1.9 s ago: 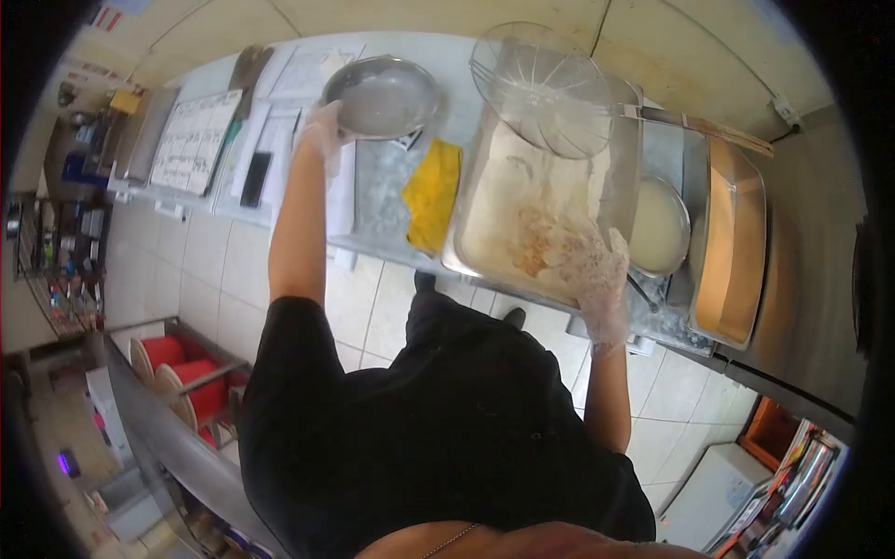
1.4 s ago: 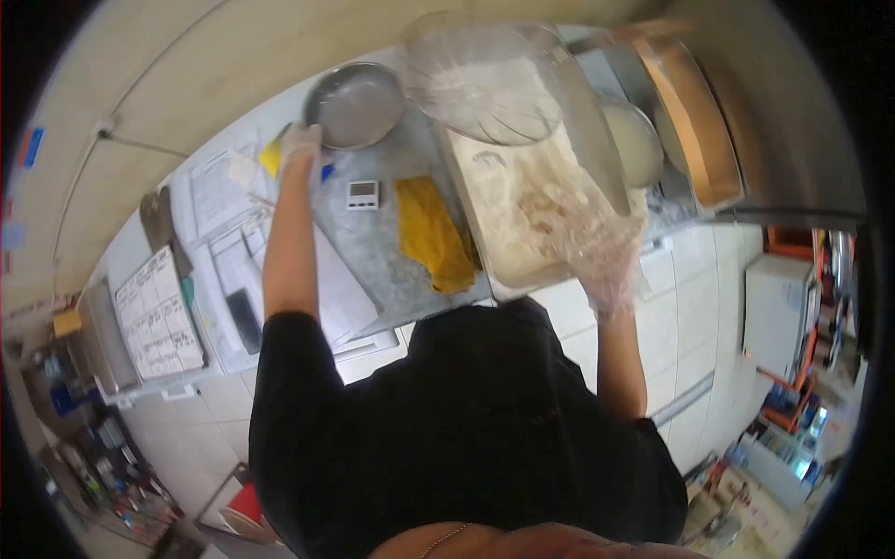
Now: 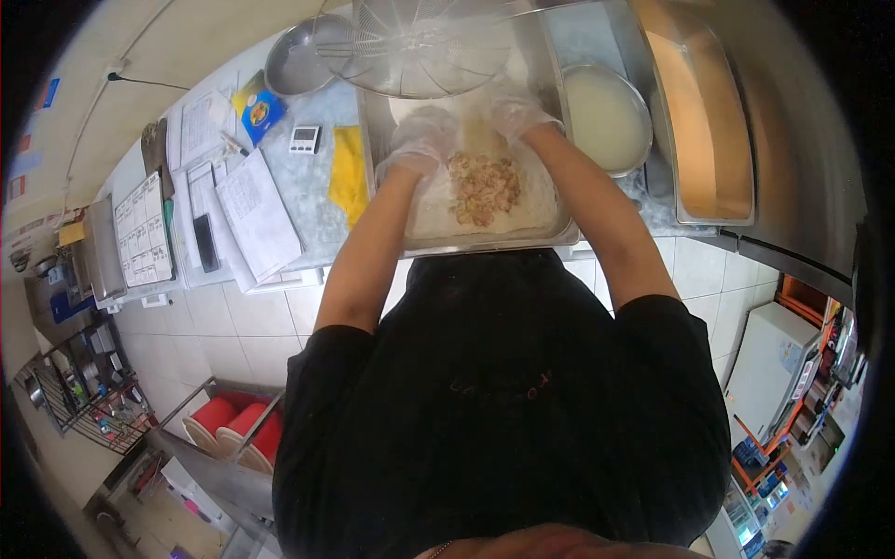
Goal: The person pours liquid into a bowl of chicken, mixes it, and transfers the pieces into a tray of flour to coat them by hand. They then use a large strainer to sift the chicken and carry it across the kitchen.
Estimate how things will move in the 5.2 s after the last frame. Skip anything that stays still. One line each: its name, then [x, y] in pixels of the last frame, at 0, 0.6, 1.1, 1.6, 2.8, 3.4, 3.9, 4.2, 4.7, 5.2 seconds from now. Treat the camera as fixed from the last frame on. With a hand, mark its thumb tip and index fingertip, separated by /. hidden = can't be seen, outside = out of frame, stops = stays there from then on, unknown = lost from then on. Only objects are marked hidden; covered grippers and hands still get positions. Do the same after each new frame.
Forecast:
bunch of chicken pieces: [484, 189] [480, 184] [475, 166] hidden [474, 154] [460, 157] [472, 163] [477, 173] [483, 169] [485, 163]
left hand: [451, 122]/[442, 121] [454, 176]/[453, 170] [455, 163]/[463, 151] [410, 102]/[443, 100] [368, 56]/[374, 52] [367, 60]/[372, 57] stops
right hand: [497, 122]/[496, 112] [495, 183]/[489, 167] [507, 172]/[503, 156] [500, 165]/[507, 154] [485, 192]/[474, 167] [449, 184]/[430, 164] [485, 184]/[484, 173] [481, 189]/[477, 177] [449, 136]/[445, 127] [465, 187]/[468, 182]

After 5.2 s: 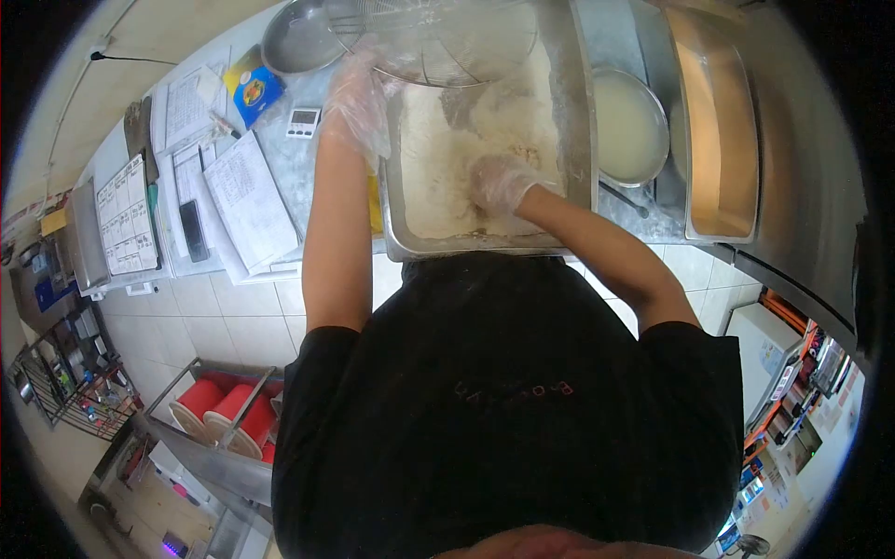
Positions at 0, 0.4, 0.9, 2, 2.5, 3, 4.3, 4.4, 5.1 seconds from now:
bunch of chicken pieces: [501, 162] [504, 174] [482, 162] [465, 185] [508, 184] [488, 175] [488, 168] [486, 155] [481, 147]
right hand: [477, 185]/[480, 179] [510, 204]/[511, 196] [509, 213]/[509, 205] [471, 204]/[473, 198] [483, 172]/[484, 170] [495, 166]/[499, 160] [486, 174]/[493, 166] [488, 163]/[491, 152] [444, 206]/[449, 193]

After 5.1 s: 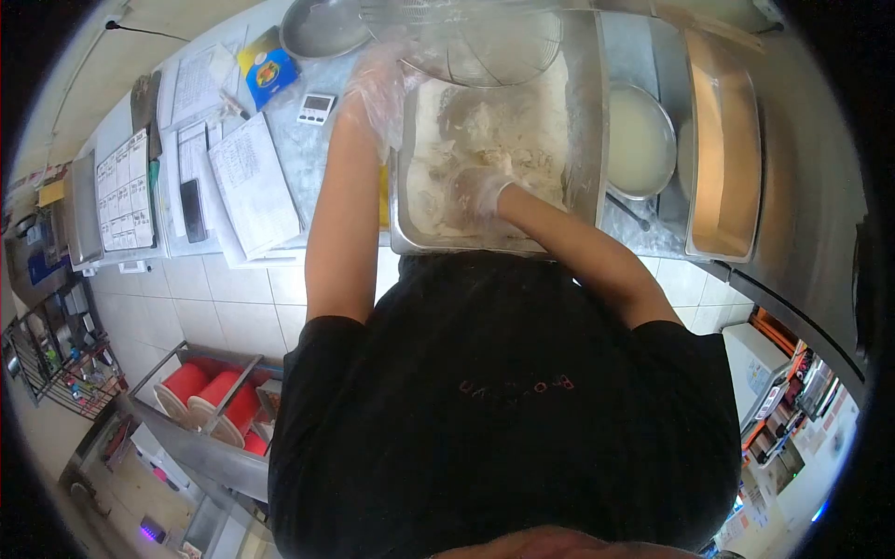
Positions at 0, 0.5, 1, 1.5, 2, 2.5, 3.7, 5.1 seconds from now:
bunch of chicken pieces: [492, 148] [486, 176] [487, 168] [484, 161] [471, 181] [487, 172] [485, 187] [471, 147]
left hand: [415, 45]/[415, 36] [415, 47]/[405, 33] [416, 48]/[408, 34] [424, 44]/[405, 31] [420, 52]/[385, 30] [423, 56]/[390, 30] stops
right hand: [451, 203]/[456, 191] [504, 187]/[511, 192] [502, 188]/[503, 175] [499, 167]/[504, 153] [468, 169]/[475, 151] [489, 183]/[493, 165] [454, 146]/[456, 130] [485, 196]/[490, 180]

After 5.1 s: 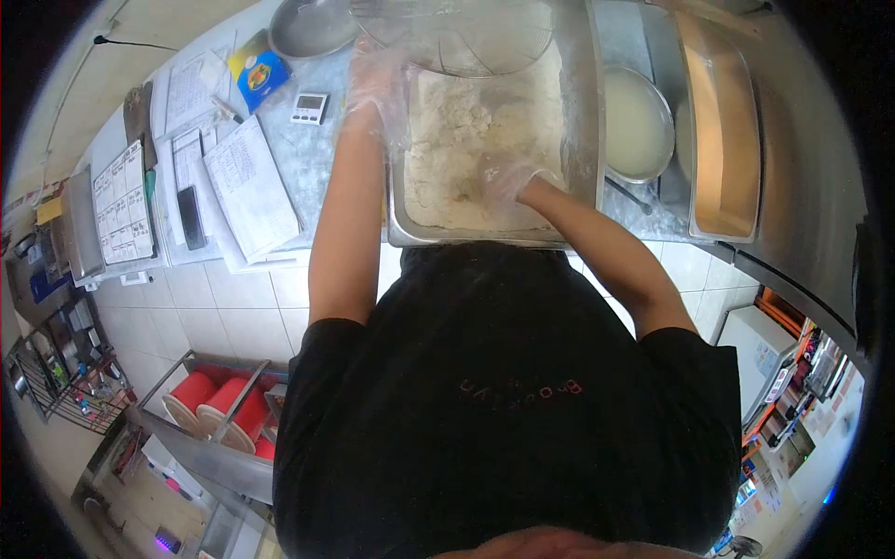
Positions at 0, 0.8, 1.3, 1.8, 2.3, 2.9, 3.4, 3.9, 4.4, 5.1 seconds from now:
bunch of chicken pieces: [467, 137] [472, 132] [473, 164] [491, 154] [505, 161] [487, 159] [494, 175] [481, 170] [493, 154] [495, 156]
right hand: [484, 186]/[488, 170] [500, 194]/[500, 182] [469, 114]/[464, 106] [485, 169]/[468, 167] [511, 149]/[500, 144] [488, 178]/[483, 164] [504, 57]/[522, 41] [464, 137]/[462, 130] [467, 192]/[464, 176] [514, 166]/[511, 152]

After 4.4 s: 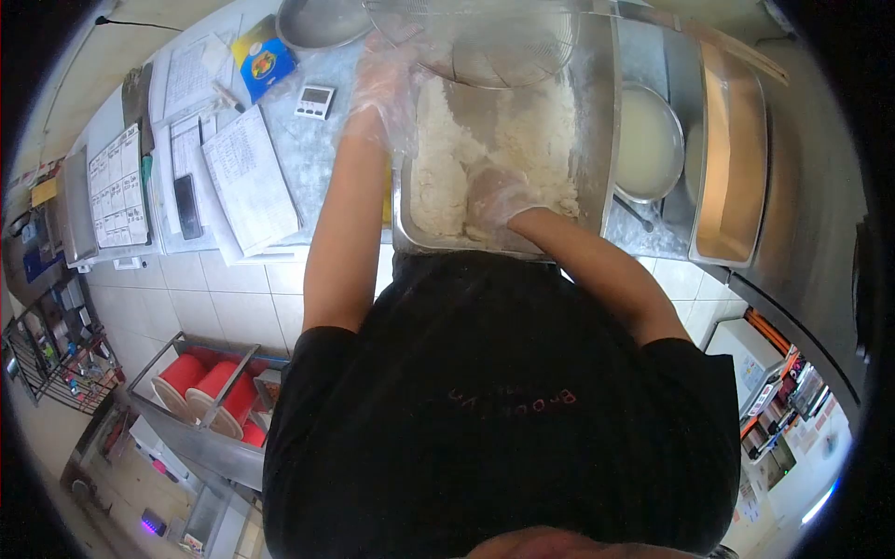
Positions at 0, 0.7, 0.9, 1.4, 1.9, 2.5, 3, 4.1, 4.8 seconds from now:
large wire strainer with wooden handle: [470, 22] [472, 18] [474, 20] [473, 19] [474, 21] [473, 23] [473, 21] [477, 12] outside
bunch of chicken pieces: [503, 165] [506, 169] [501, 157] [487, 163] [484, 162] [498, 178] [503, 164] [502, 178] [493, 174]
right hand: [474, 202]/[471, 185] [524, 182]/[522, 165] [496, 219]/[502, 199] [466, 179]/[479, 152] [466, 139]/[478, 119] [500, 149]/[501, 136] [501, 122]/[488, 113] [509, 93]/[515, 66] [448, 123]/[443, 100]

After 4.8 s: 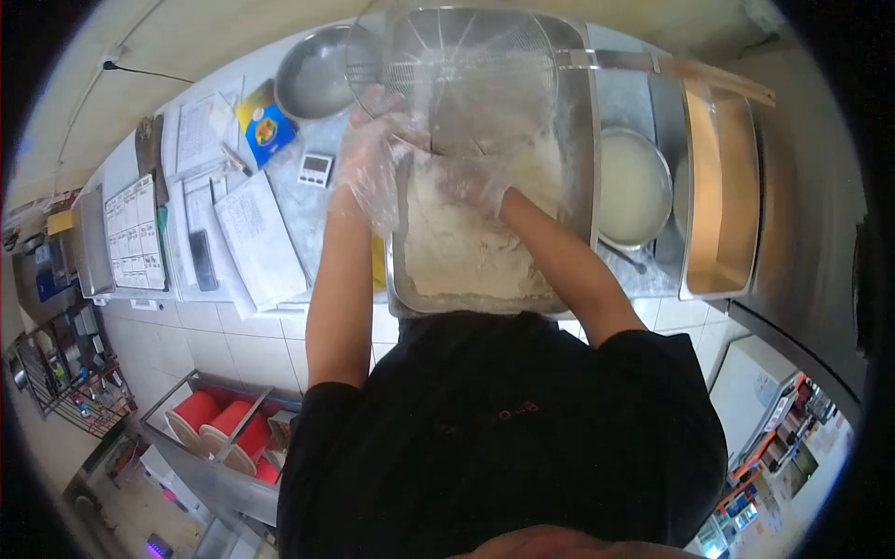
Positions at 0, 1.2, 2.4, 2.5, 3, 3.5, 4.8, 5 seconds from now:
large wire strainer with wooden handle: [452, 73] [453, 88] [465, 78] [465, 78] [486, 82] [475, 85] [468, 90] [468, 90]
bunch of chicken pieces: [484, 235] [483, 271] [513, 284] [509, 277] [516, 290] [516, 290] [516, 290] [512, 278]
left hand: [406, 121]/[379, 91] [421, 132]/[370, 109] [409, 131]/[356, 111] [402, 115]/[356, 92] [405, 101]/[396, 76] [403, 109]/[388, 83] [471, 254]/[457, 250] [455, 232]/[442, 233]
right hand: [439, 190]/[434, 166] [514, 220]/[518, 193] [545, 237]/[518, 208] [544, 228]/[512, 208] [547, 227]/[514, 211] [553, 231]/[521, 212] [511, 216]/[505, 202] [492, 202]/[490, 191]

